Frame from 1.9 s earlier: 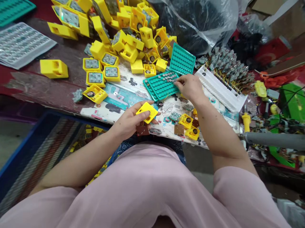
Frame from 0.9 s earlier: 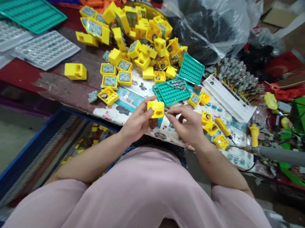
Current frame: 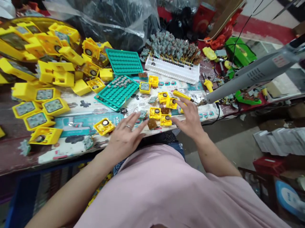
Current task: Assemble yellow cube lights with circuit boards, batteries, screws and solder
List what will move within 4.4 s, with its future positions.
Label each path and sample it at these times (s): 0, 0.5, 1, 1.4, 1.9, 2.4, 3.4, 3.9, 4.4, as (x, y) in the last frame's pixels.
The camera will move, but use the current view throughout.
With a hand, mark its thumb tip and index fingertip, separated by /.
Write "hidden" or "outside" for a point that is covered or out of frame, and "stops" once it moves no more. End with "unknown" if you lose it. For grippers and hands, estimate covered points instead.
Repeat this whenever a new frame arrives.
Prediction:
yellow cube housing with speaker: (104, 126) (104, 126) (104, 126) (104, 126) (107, 124) (101, 126) (98, 133) (123, 130) (137, 135)
bunch of yellow housings with circuit boards: (160, 117) (155, 103) (151, 102) (151, 102) (151, 102) (149, 99) (147, 105) (149, 103) (153, 105)
left hand: (142, 132)/(147, 122) (145, 112)/(154, 107) (131, 128)/(135, 122) (109, 138)/(102, 122) (109, 132)/(104, 118) (114, 135)/(113, 125) (110, 140)/(111, 132) (125, 134)/(124, 126) (143, 136)/(140, 126)
right hand: (170, 117)/(174, 102) (156, 113)/(160, 94) (178, 115)/(174, 112) (173, 106)/(174, 95) (169, 105)/(171, 93) (149, 114)/(142, 90) (145, 115)/(145, 97) (144, 110)/(145, 96) (147, 106)/(147, 91)

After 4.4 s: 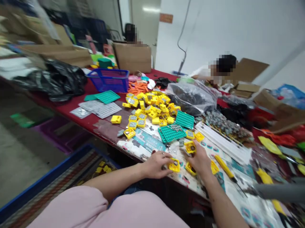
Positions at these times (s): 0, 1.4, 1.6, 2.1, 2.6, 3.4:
yellow cube housing with speaker: (174, 166) (200, 163) (202, 167) (204, 167) hidden hidden
bunch of yellow housings with circuit boards: (191, 153) (240, 186) (244, 203) (245, 225) (237, 226) (234, 206)
small bunch of yellow housings: hidden hidden (209, 164) (210, 163) (182, 113) hidden
left hand: (173, 172)/(174, 163) (204, 156)/(202, 159) (208, 163)/(213, 156) (212, 170)/(212, 156) (193, 115)/(192, 118) unknown
right hand: (186, 151)/(191, 141) (242, 170)/(239, 163) (247, 192)/(239, 184) (249, 206)/(239, 204) (242, 210)/(231, 199) (237, 196)/(227, 183)

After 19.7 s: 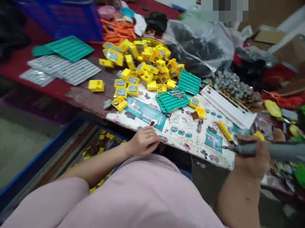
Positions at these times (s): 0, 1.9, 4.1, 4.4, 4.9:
gray electric screwdriver: (274, 151) (265, 147) (292, 152) outside outside
yellow cube with gray cover: hidden (167, 116) (178, 133) stops
yellow housing with wired circuit board: (200, 113) (200, 113) (200, 113) (201, 113) (209, 109)
left hand: (158, 141)/(162, 143) (172, 122)/(169, 109) (180, 126)/(179, 119) (200, 120)/(198, 114) (205, 106)/(201, 105)
right hand: (254, 144)/(273, 132) (248, 141)/(265, 131) (249, 150)/(260, 135) (246, 151)/(260, 136) (249, 147)/(276, 136)

